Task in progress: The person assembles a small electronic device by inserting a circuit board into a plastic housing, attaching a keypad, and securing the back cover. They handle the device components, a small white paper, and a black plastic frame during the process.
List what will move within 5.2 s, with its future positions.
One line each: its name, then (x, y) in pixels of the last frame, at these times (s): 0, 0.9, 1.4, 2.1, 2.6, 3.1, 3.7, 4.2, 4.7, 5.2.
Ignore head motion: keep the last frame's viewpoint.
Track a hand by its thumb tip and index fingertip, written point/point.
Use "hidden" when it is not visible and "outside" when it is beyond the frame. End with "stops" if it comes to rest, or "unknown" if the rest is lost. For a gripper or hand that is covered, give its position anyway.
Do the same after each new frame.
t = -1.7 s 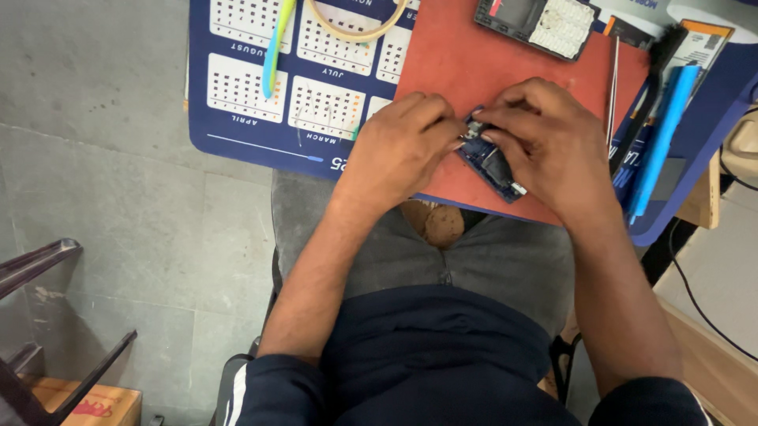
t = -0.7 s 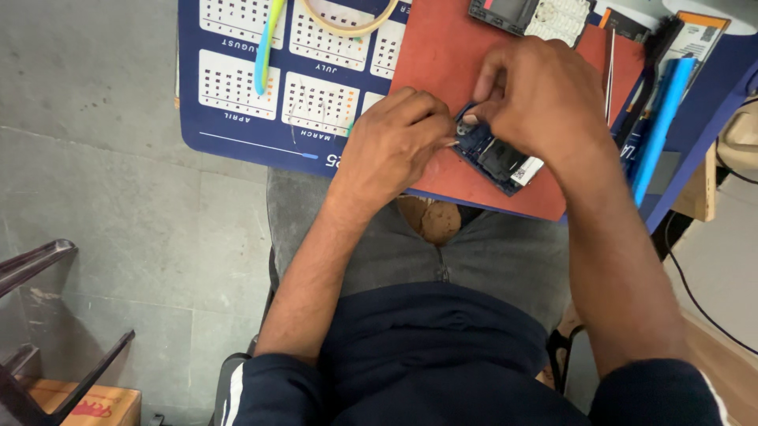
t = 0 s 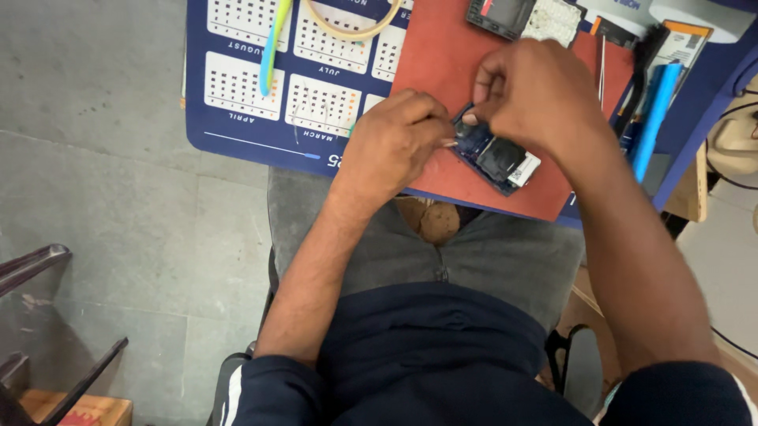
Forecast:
phone circuit board with screen: (513, 163) (507, 167) (505, 169) (519, 166) (526, 157) (534, 142) stops
left hand: (446, 142)/(451, 135) (440, 145)/(448, 116) (455, 162)/(438, 131) (453, 172)/(447, 155) (457, 186)/(462, 122) (458, 182)/(467, 128) (460, 183)/(463, 132) (459, 182)/(463, 132) (458, 185)/(462, 133) (451, 166)/(461, 129)
right hand: (472, 121)/(489, 104) (464, 124)/(483, 114) (480, 124)/(490, 106) (479, 181)/(500, 119) (491, 185)/(503, 126) (489, 184)/(492, 170) (479, 184)/(478, 170) (469, 189)/(467, 171) (484, 189)/(479, 174) (478, 189)/(473, 175)

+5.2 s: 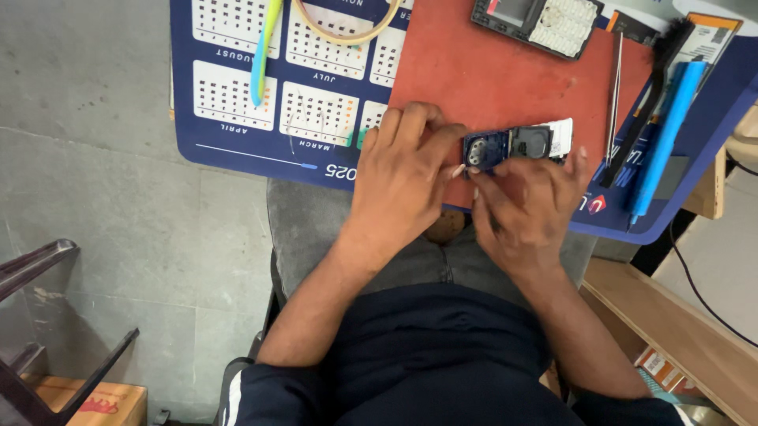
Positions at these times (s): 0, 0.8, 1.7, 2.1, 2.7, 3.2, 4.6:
dark blue phone housing: (509, 147) (510, 149) (490, 156) (491, 156) (509, 151) stops
left hand: (455, 169)/(466, 131) (457, 162)/(467, 140) (454, 165)/(467, 139) (452, 164)/(466, 139) (468, 173)/(467, 136) (465, 172)/(466, 133) (466, 173)/(487, 136)
right hand: (483, 189)/(477, 175) (478, 187)/(472, 166) (478, 169)/(484, 161) (491, 169)/(491, 163) (488, 199)/(486, 173) (489, 202)/(492, 169) (492, 187)/(491, 177)

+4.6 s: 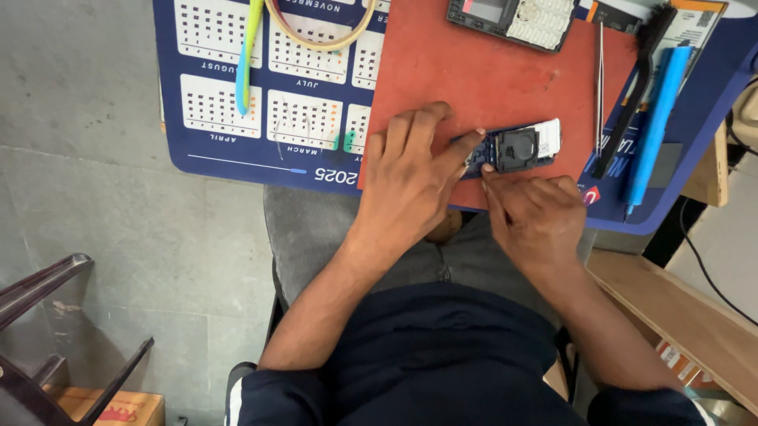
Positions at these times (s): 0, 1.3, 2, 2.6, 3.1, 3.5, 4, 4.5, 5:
dark blue phone housing: (502, 150) (500, 155) (501, 154) (492, 157) (488, 157) (482, 156) (483, 155) (491, 148) (486, 146)
phone circuit board with screen: (529, 143) (525, 150) (522, 154) (501, 157) (495, 157) (487, 158) (488, 161) (496, 164) (491, 159)
left hand: (458, 170)/(477, 133) (453, 175)/(480, 135) (453, 177)/(482, 142) (454, 171)/(470, 119) (455, 151)/(457, 129) (449, 152)/(456, 131) (458, 167)/(457, 140) (479, 156)/(469, 146) (465, 150)/(456, 142)
right hand: (487, 183)/(485, 174) (501, 187)/(531, 132) (508, 186)/(533, 131) (480, 192)/(487, 136) (473, 183)/(484, 138) (467, 180)/(474, 138) (470, 174)/(470, 131) (486, 155)/(487, 141) (486, 137)/(481, 128)

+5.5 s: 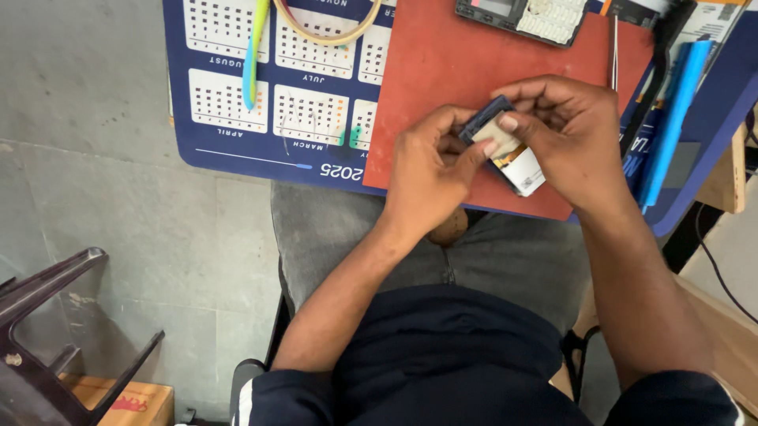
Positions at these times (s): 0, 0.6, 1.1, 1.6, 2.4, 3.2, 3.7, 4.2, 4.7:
phone circuit board with screen: (507, 151) (514, 149) (503, 153) (501, 155) (501, 155) (506, 158) (497, 160) (490, 163) (499, 150)
left hand: (492, 141)/(487, 117) (490, 128)/(496, 103) (490, 141)/(502, 119) (477, 152)/(494, 136) (497, 144)/(487, 133) (519, 142)/(502, 132) (498, 152)/(502, 140) (481, 148)/(487, 136) (416, 133)/(428, 105)
right hand: (500, 114)/(498, 95) (520, 107)/(519, 81) (502, 133)/(509, 105) (503, 137)/(506, 119) (513, 141)/(511, 119) (510, 150)/(514, 140) (529, 147)/(533, 130) (505, 148)/(522, 141) (530, 147)/(545, 118)

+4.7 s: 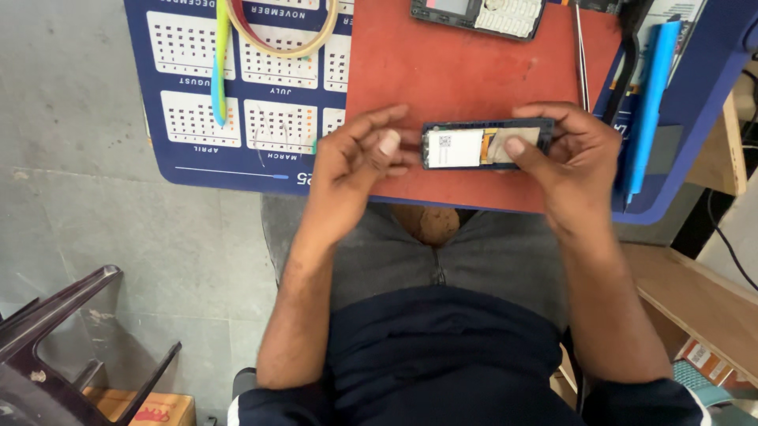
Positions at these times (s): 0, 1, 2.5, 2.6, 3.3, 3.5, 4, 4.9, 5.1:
dark blue phone housing: (487, 144) (472, 112) (474, 144) (469, 142) (481, 150) (480, 155) (478, 155) (488, 177) (489, 174)
phone circuit board with screen: (483, 147) (514, 163) (477, 158) (475, 157) (487, 158) hidden hidden hidden hidden
left hand: (394, 136)/(406, 107) (508, 207)/(490, 117) (454, 159)/(451, 122) (456, 162)/(454, 122) (471, 162)/(476, 134) (465, 164)/(475, 141) (472, 157)/(477, 140) (471, 190)/(485, 182) (478, 186)/(490, 183)
right hand: (514, 141)/(526, 111) (499, 140)/(510, 104) (493, 160)/(502, 127) (491, 153)/(497, 130) (486, 157)/(496, 131) (482, 164)/(494, 139) (484, 158)/(495, 139) (498, 181)/(498, 169) (502, 181)/(500, 165)

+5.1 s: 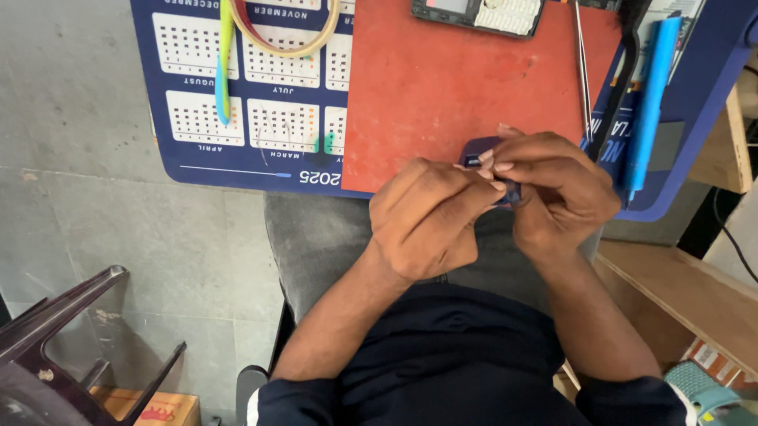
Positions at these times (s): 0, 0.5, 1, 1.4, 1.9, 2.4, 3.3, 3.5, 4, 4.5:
dark blue phone housing: (490, 170) (493, 161) (485, 147) (481, 145) (484, 160) (475, 160) (475, 145) (469, 145) (461, 138) (460, 133)
phone circuit board with screen: hidden (489, 182) (482, 162) (477, 156) (485, 163) (470, 164) (475, 145) (469, 145) (461, 138) (462, 133)
left hand: (480, 182)/(492, 179) (481, 178)/(475, 144) (469, 153)/(469, 140) (470, 151)/(469, 145) (462, 155)/(481, 144) (452, 141)/(464, 109) (440, 174)/(436, 127) (436, 171)/(433, 127) (427, 165)/(430, 116) (426, 166)/(430, 111)
right hand: (503, 177)/(502, 162) (490, 165)/(505, 148) (485, 152)/(498, 151) (486, 148)/(493, 134) (488, 151)/(502, 111) (493, 143)/(501, 129) (501, 153)/(505, 132) (484, 170)/(498, 134) (475, 162)/(490, 125) (472, 157)/(488, 117)

